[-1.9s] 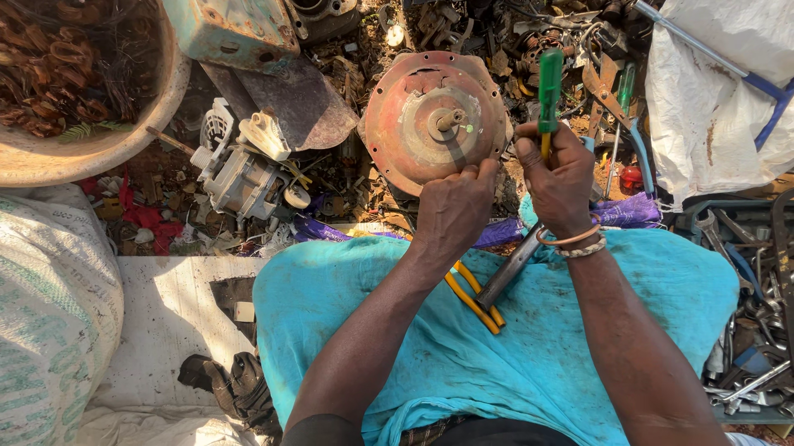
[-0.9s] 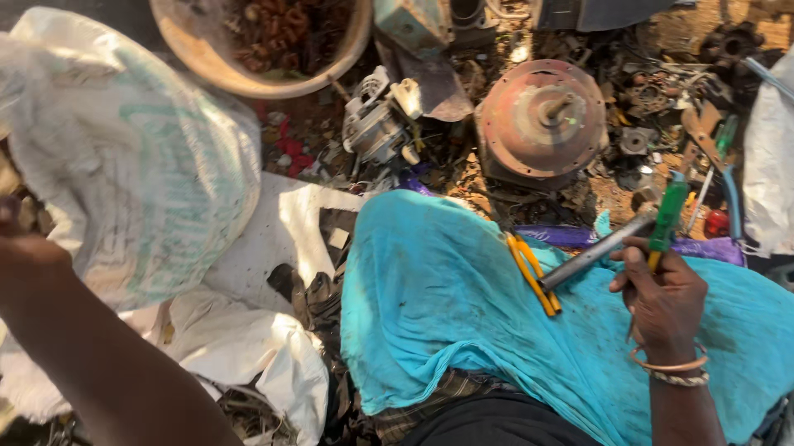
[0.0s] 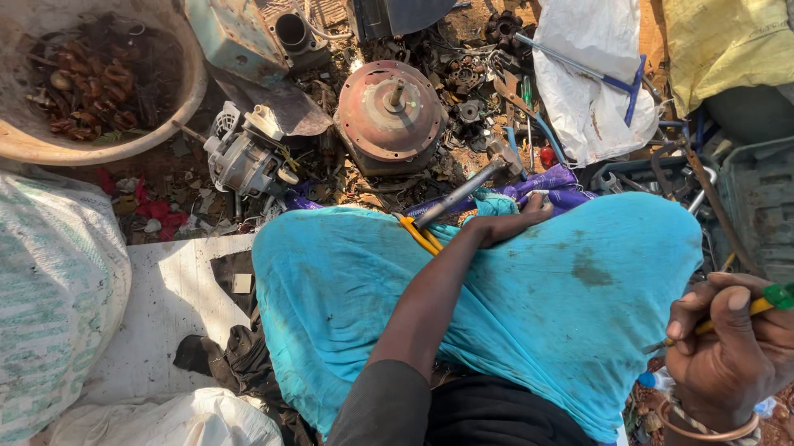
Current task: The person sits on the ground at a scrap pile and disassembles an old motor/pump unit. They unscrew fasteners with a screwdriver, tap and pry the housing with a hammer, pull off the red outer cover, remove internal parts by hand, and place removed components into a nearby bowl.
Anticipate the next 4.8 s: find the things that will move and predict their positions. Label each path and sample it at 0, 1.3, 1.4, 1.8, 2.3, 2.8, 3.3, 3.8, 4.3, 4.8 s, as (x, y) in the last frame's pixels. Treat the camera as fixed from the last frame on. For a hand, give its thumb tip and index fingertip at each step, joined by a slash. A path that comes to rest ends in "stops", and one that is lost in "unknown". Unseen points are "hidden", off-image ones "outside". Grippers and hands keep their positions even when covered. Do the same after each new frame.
round red fan motor housing: (388, 109) (394, 118) (395, 121) (445, 85) (446, 123) (447, 152) (411, 137) (412, 142) (417, 142) (419, 141)
green-handled screwdriver with yellow shaft: (759, 304) (485, 84) stops
left hand: (555, 206)/(541, 220) (345, 109)/(346, 132) (346, 109)/(347, 134) (385, 108)/(376, 90) (390, 129)/(403, 137) (388, 135)/(390, 128) (358, 120)/(362, 120) (358, 117)/(361, 119) (364, 126)/(370, 127) (362, 121)/(376, 139)
right hand: (734, 282)/(706, 286) (439, 115)/(447, 112) (433, 100)/(433, 111) (515, 53)/(486, 57) (501, 93)/(495, 93) (483, 121)/(471, 111) (444, 109)/(447, 90) (450, 115)/(446, 105) (455, 112)/(448, 107) (457, 107)/(452, 97)

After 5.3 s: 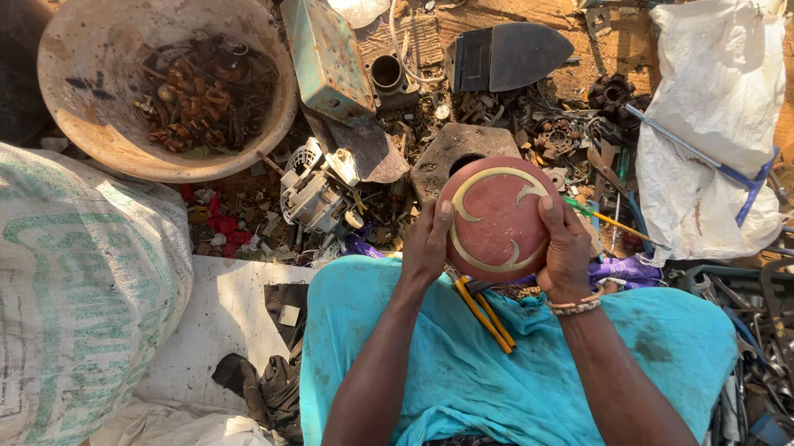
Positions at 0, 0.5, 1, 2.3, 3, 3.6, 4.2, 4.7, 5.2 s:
round red fan motor housing: (498, 218) (498, 219) (500, 222) (535, 220) (512, 223) (510, 217) (523, 227) (524, 226) (542, 216)
left hand: (449, 199)/(455, 202) (450, 196)/(453, 198) (457, 201)/(460, 206) (469, 220)/(457, 205) (484, 209)/(463, 194) (477, 202)/(460, 196) (490, 230)/(467, 208) (487, 234)/(461, 215) (498, 228)/(471, 209)
right hand: (557, 199)/(550, 184) (551, 200)/(543, 183) (556, 203)/(553, 181) (592, 220)/(595, 187) (564, 203)/(565, 181) (549, 223)/(541, 206) (575, 226)/(571, 200) (571, 228)/(585, 191) (597, 229)/(603, 192)

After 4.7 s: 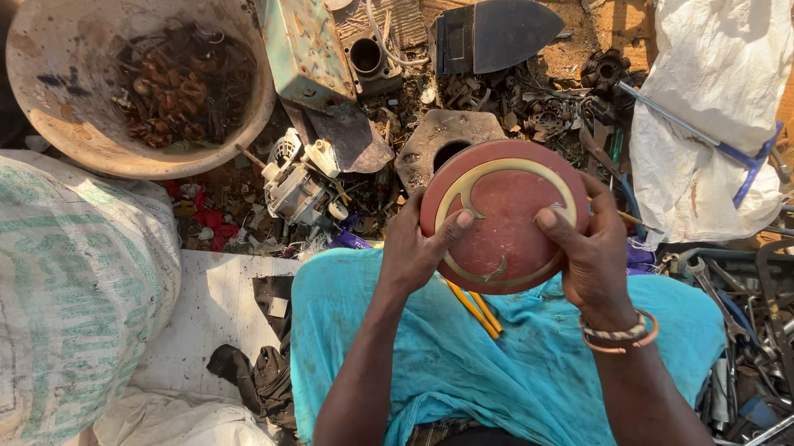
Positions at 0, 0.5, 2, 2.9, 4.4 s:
round red fan motor housing: (505, 216) (521, 206) (517, 219) (509, 221) (482, 216)
left hand: (466, 226)/(444, 204) (474, 221)/(451, 199) (476, 220)/(452, 202) (456, 213)/(470, 202) (446, 217)/(433, 201)
right hand: (550, 218)/(569, 178) (576, 220)/(586, 179) (565, 217)/(583, 185) (574, 198)/(546, 187) (526, 206)/(519, 189)

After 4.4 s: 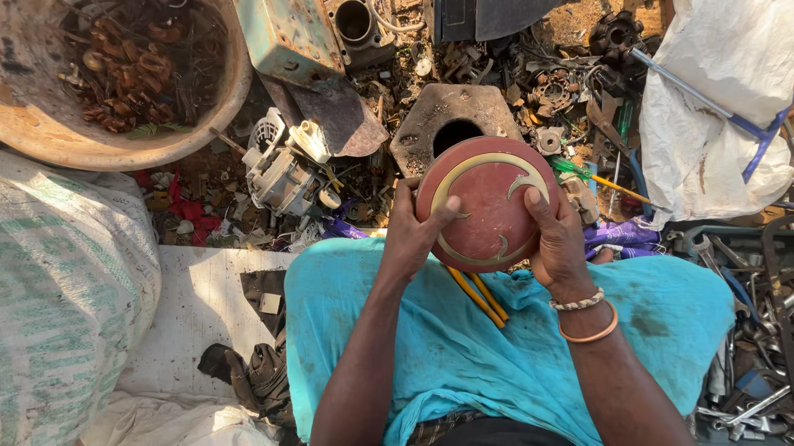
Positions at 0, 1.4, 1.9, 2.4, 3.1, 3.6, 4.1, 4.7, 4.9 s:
round red fan motor housing: (486, 202) (551, 196) (550, 199) (555, 192) (622, 190) (626, 191) (507, 163) (475, 178) (475, 184)
left hand: (449, 204)/(432, 185) (507, 219)/(462, 177) (519, 210)/(470, 177) (520, 221)/(469, 183) (544, 243)/(493, 178) (534, 237)/(492, 179) (474, 203)/(443, 154) (444, 233)/(443, 158) (468, 243)/(451, 158)
right hand: (537, 191)/(525, 171) (626, 211)/(627, 166) (616, 203)/(616, 163) (624, 207)/(626, 166) (674, 217)/(673, 159) (721, 227)/(696, 166) (549, 189)/(572, 146) (525, 218)/(529, 191) (527, 216)/(533, 190)

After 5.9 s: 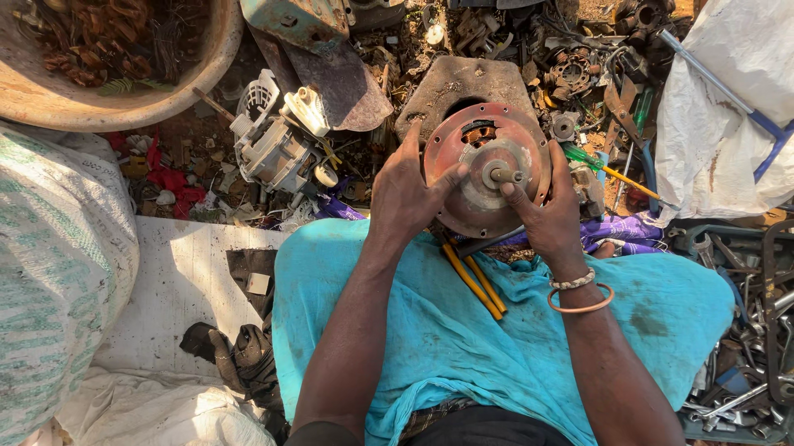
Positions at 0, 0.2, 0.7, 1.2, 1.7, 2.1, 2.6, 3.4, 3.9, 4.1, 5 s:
round red fan motor housing: (488, 170) (484, 170) (489, 164) (487, 167) (509, 167) (516, 143) (490, 186) (515, 183) (551, 179) (525, 167) (706, 128)
left hand: (474, 179)/(423, 125) (455, 160)/(426, 140) (458, 163)/(427, 154) (442, 153)/(432, 158) (444, 173)/(442, 140) (441, 177)/(470, 151) (434, 207)/(430, 166) (478, 164)/(452, 143) (512, 184)/(439, 124) (508, 175)/(465, 138) (626, 180)/(529, 134)
right hand: (506, 191)/(552, 149) (586, 210)/(583, 192) (649, 416)/(610, 360) (582, 183)/(564, 172) (636, 156)/(569, 144) (584, 142)/(613, 117) (545, 173)/(557, 148) (573, 158)/(563, 140) (595, 170)/(598, 139) (579, 176)/(600, 131) outside/(765, 116)

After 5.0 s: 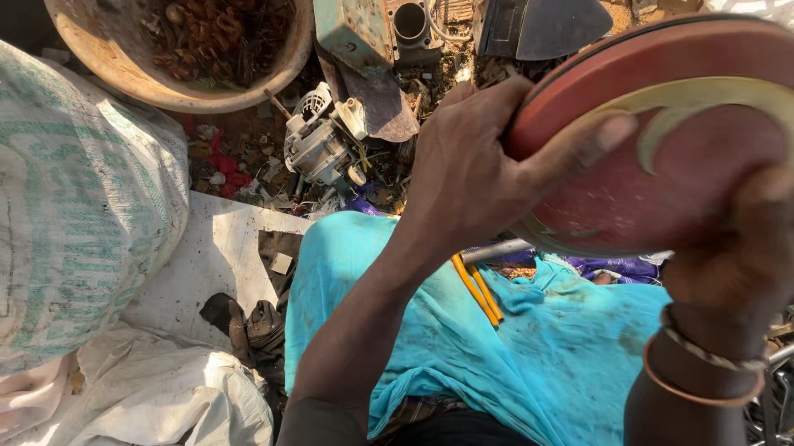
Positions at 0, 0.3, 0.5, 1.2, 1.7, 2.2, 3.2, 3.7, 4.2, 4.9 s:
round red fan motor housing: (658, 136) (570, 194) (547, 191) (550, 176) (519, 200) (658, 177) (598, 177) (524, 196) (552, 194) (523, 196)
left hand: (589, 157)/(527, 137) (535, 190)/(504, 181) (527, 176)/(490, 184) (529, 163)/(499, 165) (515, 172)/(494, 171) (579, 205)/(533, 172) (571, 187)/(524, 162) (518, 171)/(498, 169) (538, 188)/(491, 176) (532, 184)/(499, 182)
right hand: (736, 195)/(712, 140) (638, 184)/(617, 159) (594, 188)/(597, 172) (608, 181)/(608, 162) (562, 191)/(556, 174) (667, 200)/(655, 154) (673, 202)/(654, 171) (568, 183)/(562, 179) (612, 190)/(591, 167) (592, 190)/(576, 174)

